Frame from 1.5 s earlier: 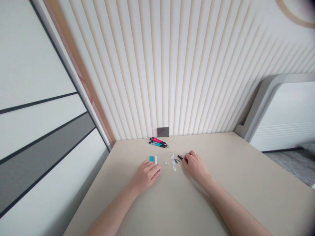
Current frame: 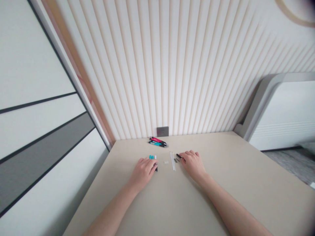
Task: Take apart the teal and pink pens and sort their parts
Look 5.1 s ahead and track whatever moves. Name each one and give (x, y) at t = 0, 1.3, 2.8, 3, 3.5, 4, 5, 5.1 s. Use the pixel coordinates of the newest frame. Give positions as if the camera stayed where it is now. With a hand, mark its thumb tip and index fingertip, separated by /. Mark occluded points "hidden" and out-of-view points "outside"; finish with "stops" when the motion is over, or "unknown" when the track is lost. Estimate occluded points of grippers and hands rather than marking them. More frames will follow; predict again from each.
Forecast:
left hand: (156, 165)/(157, 164) (157, 167)/(159, 165) (161, 171)/(164, 164) (158, 174)/(160, 163) (156, 171)/(161, 167) (158, 172)/(161, 168) stops
right hand: (183, 158)/(180, 157) (185, 159)/(182, 155) (181, 154)/(179, 154) (196, 148)/(193, 145) (200, 155)/(196, 152) (199, 156)/(195, 149) (164, 142)/(164, 145) (165, 141)/(164, 142)

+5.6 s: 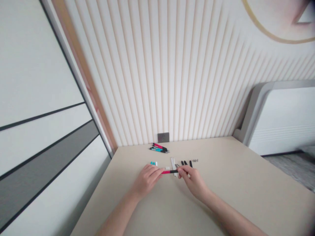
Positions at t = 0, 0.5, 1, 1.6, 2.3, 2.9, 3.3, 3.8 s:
left hand: (161, 176)/(166, 170) (163, 178)/(163, 176) (160, 174)/(161, 168) (159, 174)/(159, 172) stops
right hand: (179, 170)/(179, 178) (180, 169)/(182, 180) (181, 169)/(178, 170) (180, 168)/(182, 180) (181, 167)/(184, 178) (181, 170)/(179, 173) (181, 167)/(183, 179) (180, 169)/(178, 170)

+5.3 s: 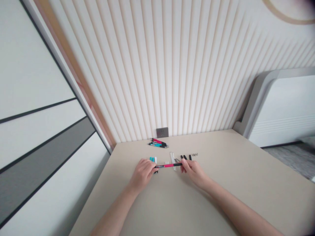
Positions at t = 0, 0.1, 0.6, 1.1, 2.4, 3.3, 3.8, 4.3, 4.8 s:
silver pen tip: hidden hidden (180, 163) (179, 162) (201, 152) (198, 153) stops
right hand: (181, 161)/(181, 173) (180, 162)/(181, 172) (179, 165)/(177, 165) (180, 164)/(176, 163) (204, 153)/(200, 152) (200, 152)/(198, 153) (199, 152)/(197, 152) (200, 155)/(195, 151) (189, 155)/(183, 154)

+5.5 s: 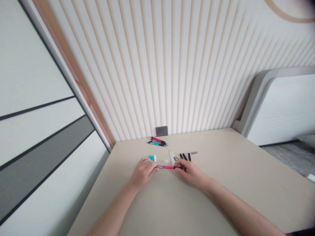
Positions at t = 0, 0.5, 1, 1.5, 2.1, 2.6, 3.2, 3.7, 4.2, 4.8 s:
pink pen barrel: (165, 167) (166, 168) (164, 166) (158, 156) stops
black pen grip: (178, 168) (179, 170) (183, 167) (187, 170) (185, 171) stops
white ink refill: hidden hidden (175, 166) (176, 164) (179, 159) (183, 154) (181, 155) (173, 163) (168, 160) (169, 160)
left hand: (158, 168)/(159, 168) (159, 170)/(159, 170) (157, 167)/(158, 167) (151, 161)/(152, 159) stops
right hand: (176, 168)/(175, 170) (176, 171)/(175, 174) (178, 168)/(176, 170) (181, 168)/(179, 169) (181, 163)/(180, 164) (183, 156)/(182, 159) (181, 158)/(181, 161) (175, 160)/(172, 162) (174, 173)/(171, 171) (172, 169)/(172, 169)

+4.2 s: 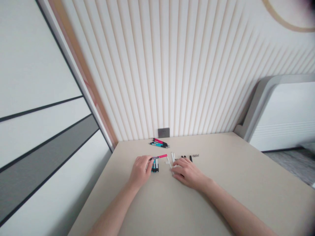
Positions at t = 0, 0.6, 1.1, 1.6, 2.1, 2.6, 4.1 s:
pink pen barrel: (159, 157) (159, 157) (159, 157) (160, 157) (165, 166) (166, 174) (149, 163)
left hand: (152, 161)/(153, 160) (153, 162)/(154, 160) (153, 162)/(154, 159) (153, 162)/(154, 160) (158, 167)/(159, 166) (161, 175)/(160, 174) (150, 168)/(148, 169)
right hand: (175, 174)/(172, 173) (173, 170)/(173, 171) (175, 169)/(173, 171) (175, 169)/(173, 170) (175, 170)/(172, 162) (173, 178)/(173, 178) (178, 168)/(175, 168)

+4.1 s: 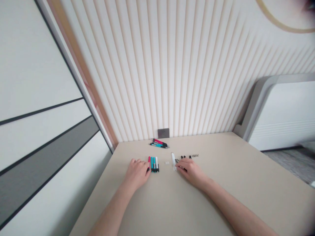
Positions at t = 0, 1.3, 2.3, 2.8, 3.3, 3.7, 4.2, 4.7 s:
left hand: (150, 169)/(148, 170) (152, 169)/(152, 165) (161, 173)/(162, 162) (159, 171)/(162, 165) stops
right hand: (178, 168)/(175, 168) (173, 160)/(168, 156) (171, 163)/(167, 160) (171, 163)/(167, 161) (171, 163)/(167, 161) (172, 163)/(167, 160) (176, 160)/(172, 157) (187, 174)/(183, 170)

